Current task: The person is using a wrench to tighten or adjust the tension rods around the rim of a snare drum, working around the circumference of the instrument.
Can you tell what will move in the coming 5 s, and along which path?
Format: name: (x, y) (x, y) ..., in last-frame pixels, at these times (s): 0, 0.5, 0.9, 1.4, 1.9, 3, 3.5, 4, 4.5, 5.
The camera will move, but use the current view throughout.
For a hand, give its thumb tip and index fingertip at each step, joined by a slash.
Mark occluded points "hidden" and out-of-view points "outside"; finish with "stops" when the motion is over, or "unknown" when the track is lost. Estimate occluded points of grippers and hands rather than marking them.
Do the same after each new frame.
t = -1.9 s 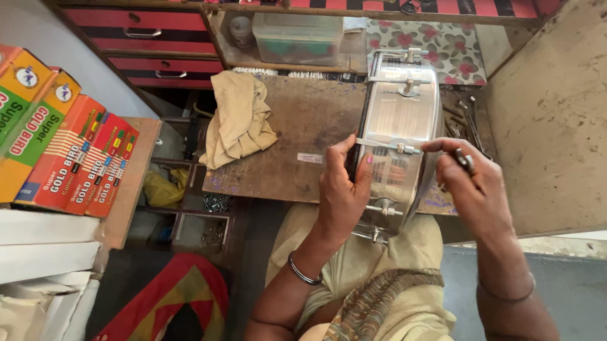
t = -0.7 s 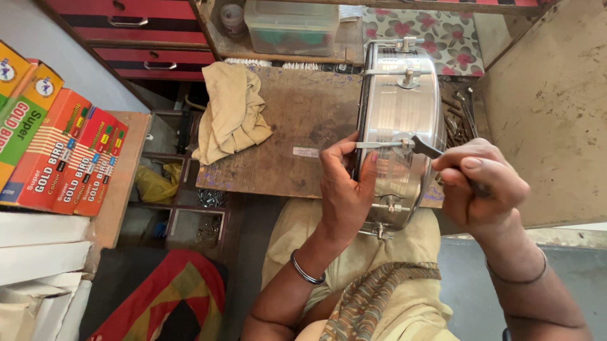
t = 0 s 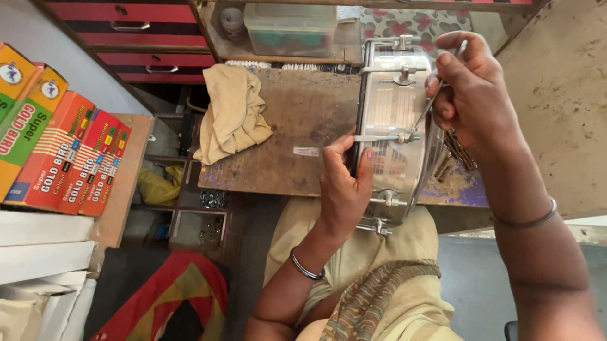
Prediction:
dark steel wrench: (437, 91) (428, 154) (453, 79) (439, 115) (449, 158) (437, 97) (441, 111) (442, 163) (457, 107) (431, 98)
right hand: (442, 56)/(439, 44) (420, 155)/(426, 159) (482, 25)/(487, 18) (432, 107)/(449, 103) (457, 144)/(487, 145) (442, 62)/(443, 43) (441, 89)/(458, 71) (438, 161)/(437, 167) (470, 78)/(483, 60) (427, 64)/(423, 46)

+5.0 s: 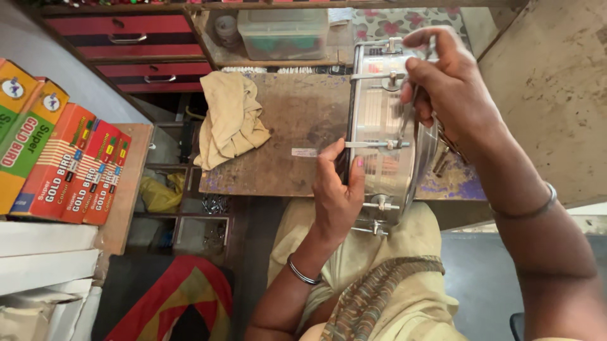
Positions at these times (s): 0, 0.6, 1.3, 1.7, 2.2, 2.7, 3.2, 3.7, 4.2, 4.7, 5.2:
dark steel wrench: (415, 95) (407, 92) (411, 93) (410, 149) (450, 113) (420, 94) (420, 121) (434, 125) (410, 90) (416, 128) (439, 97)
left hand: (357, 159)/(341, 141) (357, 158)/(340, 142) (359, 160)/(340, 143) (361, 160)/(343, 144) (362, 161)/(344, 144) (364, 158)/(345, 138) (364, 159)/(345, 138) (360, 158)/(343, 139) (360, 157)/(343, 137) (362, 158)/(343, 138) (360, 156)/(343, 128)
right hand: (409, 61)/(404, 44) (398, 65)/(394, 43) (403, 64)/(397, 47) (405, 127)/(412, 118) (444, 88)/(465, 59) (420, 64)/(417, 43) (416, 103)/(427, 79) (427, 105)/(443, 86) (407, 64)/(405, 40) (412, 116)/(424, 94) (445, 70)/(459, 42)

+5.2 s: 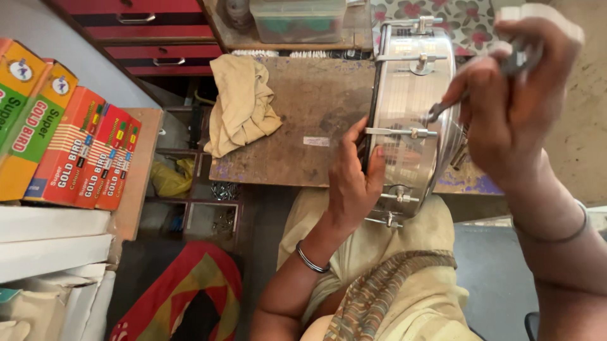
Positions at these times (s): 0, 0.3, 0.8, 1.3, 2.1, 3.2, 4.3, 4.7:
silver snare drum: (410, 121) (411, 121) (413, 124) (426, 128) (448, 124) (435, 124) stops
dark steel wrench: (474, 87) (457, 114) (483, 101) (488, 106) (504, 163) (501, 135) (489, 140) (489, 102)
left hand: (380, 148)/(362, 119) (380, 152)/(365, 117) (379, 153)/(363, 119) (384, 166)/(373, 129) (418, 154)/(405, 116) (401, 161)/(388, 124) stops
right hand: (484, 57)/(503, 26) (451, 97)/(467, 73) (493, 64)/(504, 42) (492, 52)/(485, 39) (497, 159)/(520, 155) (514, 122)/(544, 104) (485, 128)/(505, 109) (489, 65)/(493, 45)

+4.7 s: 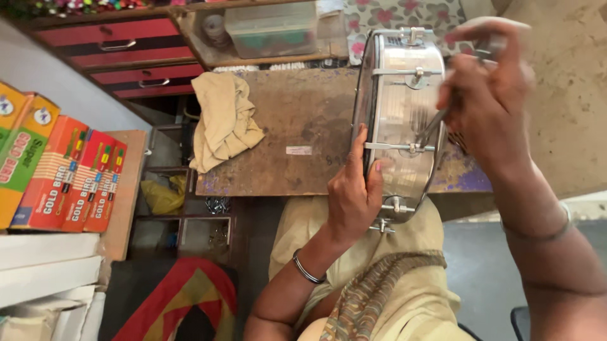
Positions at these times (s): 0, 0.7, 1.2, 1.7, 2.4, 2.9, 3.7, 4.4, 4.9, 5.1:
silver snare drum: (401, 127) (418, 132) (409, 127) (408, 129) (401, 133) (400, 131) (403, 130) (401, 128) stops
dark steel wrench: (452, 102) (482, 117) (519, 147) (437, 197) (442, 162) (461, 197) (451, 156) (449, 205) (461, 198) (465, 185)
left hand: (376, 164)/(359, 128) (374, 186)/(362, 152) (387, 178)/(367, 134) (386, 180)/(402, 155) (388, 183)/(399, 175) (377, 175)/(388, 169) (384, 184)/(397, 175) (384, 183)/(394, 172) (385, 184)/(394, 175) (384, 189)/(392, 180)
right hand: (448, 67)/(451, 47) (486, 66)/(483, 54) (552, 128)/(557, 99) (435, 201)/(441, 196) (435, 145)/(446, 126) (466, 186)/(479, 184) (450, 135)/(465, 112) (442, 212)/(447, 221) (462, 198)/(488, 203) (471, 179)/(497, 164)

